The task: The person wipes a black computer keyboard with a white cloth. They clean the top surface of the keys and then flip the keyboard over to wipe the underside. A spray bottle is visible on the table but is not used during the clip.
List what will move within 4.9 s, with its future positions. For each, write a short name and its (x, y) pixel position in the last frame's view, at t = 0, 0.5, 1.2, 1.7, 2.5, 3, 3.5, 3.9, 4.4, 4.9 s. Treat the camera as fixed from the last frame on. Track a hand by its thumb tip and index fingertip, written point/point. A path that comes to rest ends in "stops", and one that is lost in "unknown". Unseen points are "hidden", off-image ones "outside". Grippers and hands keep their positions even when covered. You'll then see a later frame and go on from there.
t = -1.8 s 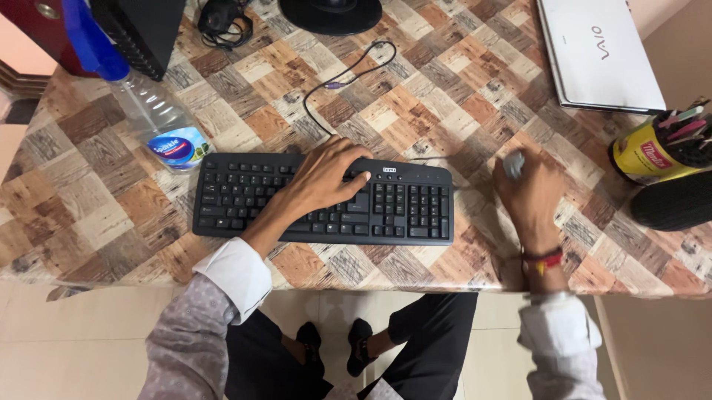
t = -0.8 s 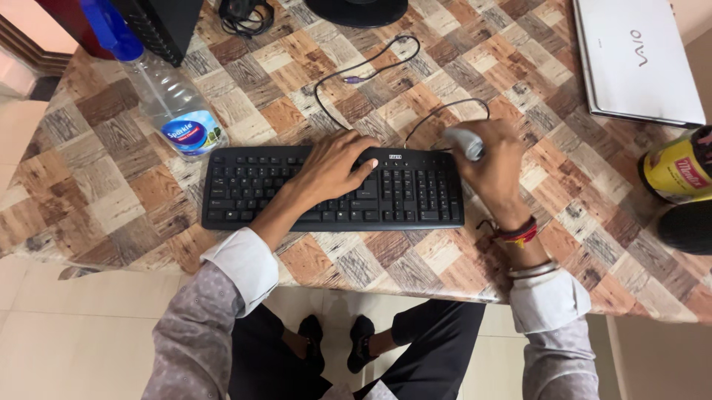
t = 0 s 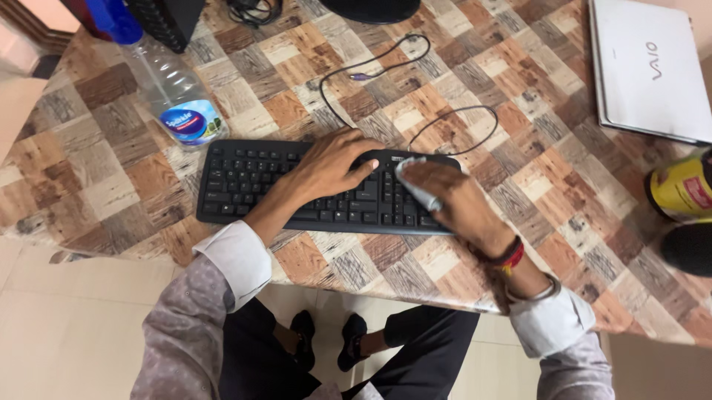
white cloth: (416, 182) (431, 181) (413, 198) (428, 188) (426, 206) (457, 199) (433, 231) (407, 230) (442, 224) (388, 236)
right hand: (432, 188)/(398, 177) (443, 191)/(417, 178) (432, 199)/(403, 196) (437, 207)/(420, 183) (428, 218)/(413, 201) (470, 228)/(454, 188) (437, 255)/(424, 221) (386, 256)/(396, 222) (440, 249)/(434, 214) (386, 265)/(375, 233)

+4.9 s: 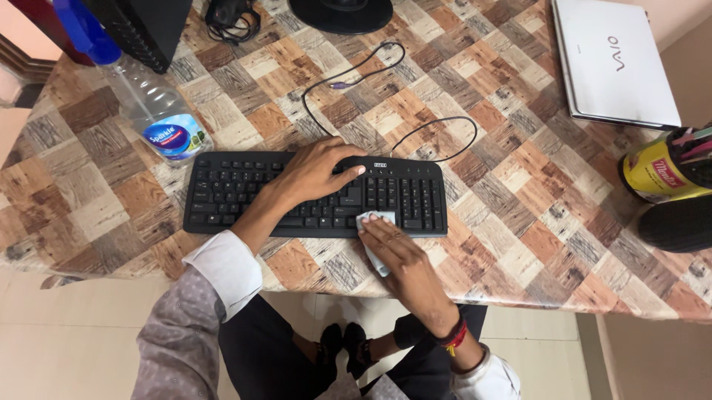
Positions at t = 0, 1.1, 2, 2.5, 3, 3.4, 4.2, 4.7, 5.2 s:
white cloth: (375, 236) (419, 186) (372, 176) (402, 169) (429, 171) (375, 168) (404, 164) (368, 176) (404, 166)
left hand: (362, 172)/(362, 154) (344, 162)/(353, 155) (344, 157)/(348, 151) stops
right hand: (375, 265)/(361, 234) (435, 212)/(411, 180) (394, 195)/(365, 168) (412, 191)/(393, 168) (425, 192)/(426, 171) (395, 194)/(368, 164) (415, 187)/(401, 160) (390, 206)/(359, 177) (418, 189)/(394, 163)

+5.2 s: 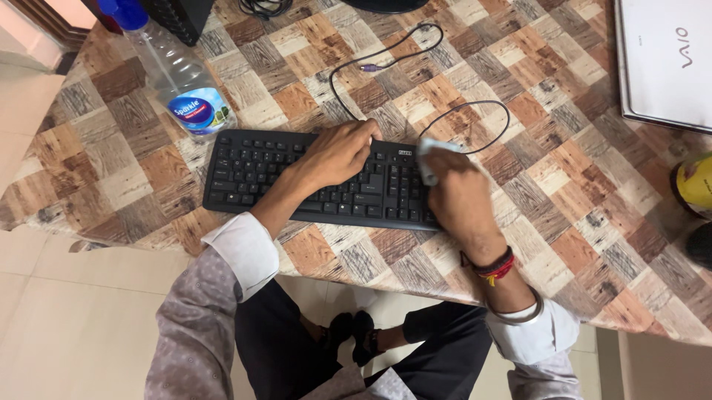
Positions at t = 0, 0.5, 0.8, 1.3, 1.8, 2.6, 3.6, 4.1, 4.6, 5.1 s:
white cloth: (434, 157) (405, 159) (455, 166) (412, 188) (401, 173) (439, 184) (463, 226) (424, 212) (444, 221) (405, 218)
right hand: (446, 183)/(423, 153) (430, 184)/(398, 156) (470, 193)/(445, 159) (436, 219)/(405, 186) (420, 205)/(388, 171) (446, 225)/(421, 183) (461, 255)/(459, 220) (428, 243)/(410, 206) (440, 247)/(430, 213) (406, 238)/(393, 215)

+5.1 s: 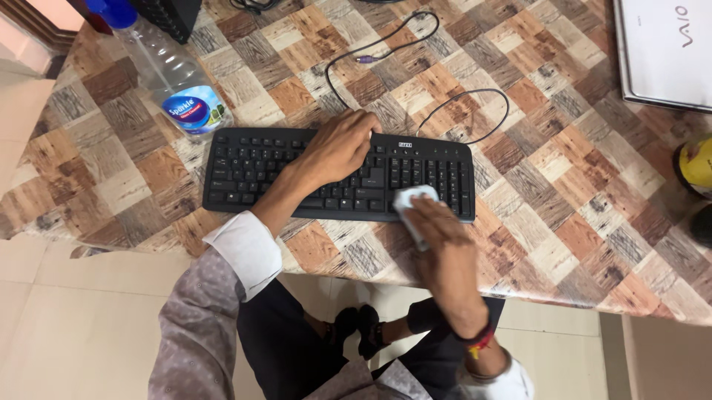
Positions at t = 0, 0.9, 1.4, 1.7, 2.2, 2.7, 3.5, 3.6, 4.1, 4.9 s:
black computer keyboard: (338, 176) (339, 176) (345, 176) (355, 180) (355, 179) (362, 178) (370, 178) (380, 175) (392, 174) (389, 173)
white cloth: (414, 209) (379, 126) (387, 170) (404, 196) (401, 163) (282, 149) (244, 171) (252, 177) (329, 196) (258, 198)
left hand: (366, 138)/(373, 131) (377, 133)/(381, 117) (372, 198)/(386, 175) (390, 232)/(402, 208) (383, 186)/(399, 159) (277, 169)/(278, 146) (243, 187)/(243, 164) (254, 195)/(252, 172) (334, 216)/(327, 201) (253, 220)/(252, 208)
right hand: (415, 229)/(401, 206) (411, 153)/(412, 128) (423, 225)/(416, 139) (430, 224)/(423, 143) (423, 219)/(415, 150) (434, 222)/(419, 154) (433, 222)/(415, 150) (442, 220)/(421, 150) (444, 221)/(436, 146) (444, 216)/(436, 144)

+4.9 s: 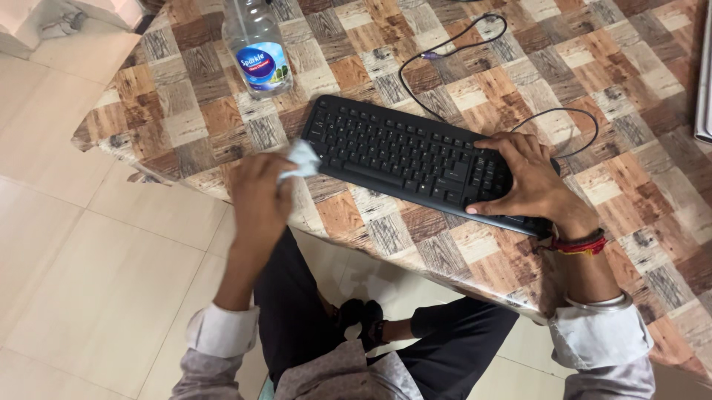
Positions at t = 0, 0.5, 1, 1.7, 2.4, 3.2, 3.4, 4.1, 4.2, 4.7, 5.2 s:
white cloth: (300, 161) (453, 221) (388, 196) (474, 198) (335, 142) (298, 125) (340, 138) (332, 125) (302, 126) (453, 171) (382, 163)
left hand: (291, 180)/(293, 168) (426, 233)/(442, 222) (365, 204)/(378, 197) (460, 218)/(465, 199) (333, 157)/(335, 139) (293, 137)/(301, 120) (327, 155)/(335, 144) (327, 140)/(334, 121) (297, 135)/(297, 114) (440, 204)/(451, 169) (368, 192)/(382, 159)
right hand: (473, 217)/(478, 146) (492, 191)/(478, 148) (488, 185)/(477, 147) (482, 189)/(478, 145) (455, 215)/(472, 139) (446, 218)/(462, 137) stops

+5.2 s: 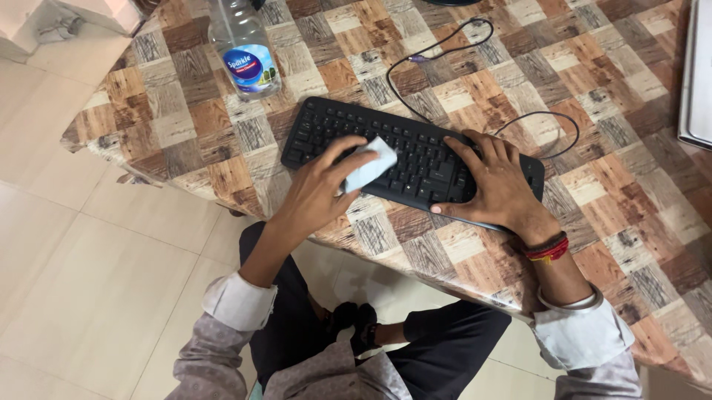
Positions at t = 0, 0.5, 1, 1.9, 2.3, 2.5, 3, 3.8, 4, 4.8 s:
black computer keyboard: (412, 163) (411, 164) (408, 166) (407, 160) (412, 162) (429, 161) (430, 159) (431, 163) (429, 163) (436, 160)
white cloth: (370, 163) (359, 139) (411, 171) (437, 173) (318, 113) (377, 147) (321, 106) (339, 110) (340, 109) (421, 114)
left hand: (358, 192)/(371, 160) (349, 148)/(359, 115) (376, 180)/(420, 159) (407, 173)/(451, 154) (306, 129)/(328, 89) (355, 170)/(380, 129) (302, 128)/(319, 85) (319, 133)/(355, 102) (323, 125)/(352, 92) (394, 121)/(423, 93)
right hand: (436, 216)/(449, 138) (435, 215)/(447, 139) (435, 216)/(450, 139) (439, 227)/(453, 135) (444, 221)/(452, 136) (465, 221)/(466, 134) (467, 219)/(471, 134) (466, 220)/(473, 136) stops

